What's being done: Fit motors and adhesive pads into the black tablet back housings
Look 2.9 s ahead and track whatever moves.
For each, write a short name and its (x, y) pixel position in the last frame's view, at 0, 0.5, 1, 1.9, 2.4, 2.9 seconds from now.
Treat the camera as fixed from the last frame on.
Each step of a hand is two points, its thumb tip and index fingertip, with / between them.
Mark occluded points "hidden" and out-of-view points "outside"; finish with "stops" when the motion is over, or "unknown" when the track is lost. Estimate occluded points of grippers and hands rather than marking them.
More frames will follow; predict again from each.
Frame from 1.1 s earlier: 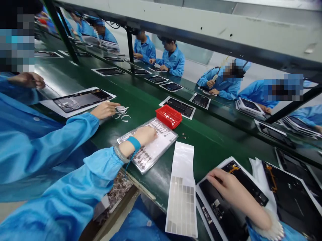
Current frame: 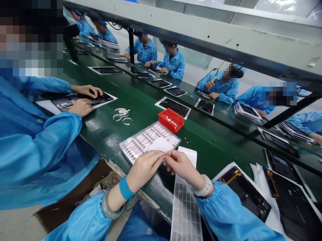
small coin motor with wires: (165, 157) (166, 156) (167, 156) (234, 229) (273, 210) (261, 210)
left hand: (162, 157)/(166, 155) (163, 156)/(166, 158) (163, 155)/(165, 155) (233, 231)/(232, 235) (233, 240)/(236, 223) (228, 240)/(229, 228)
right hand: (162, 158)/(165, 162) (163, 162)/(165, 164) (167, 163)/(167, 164) (235, 228)/(236, 237) (270, 214)/(268, 219) (263, 210)/(263, 215)

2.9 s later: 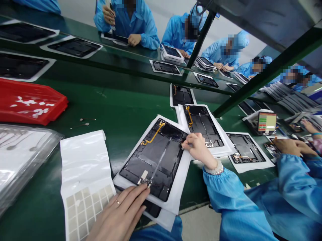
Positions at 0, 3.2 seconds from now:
left hand: (144, 209)/(150, 190) (43, 209)/(52, 195)

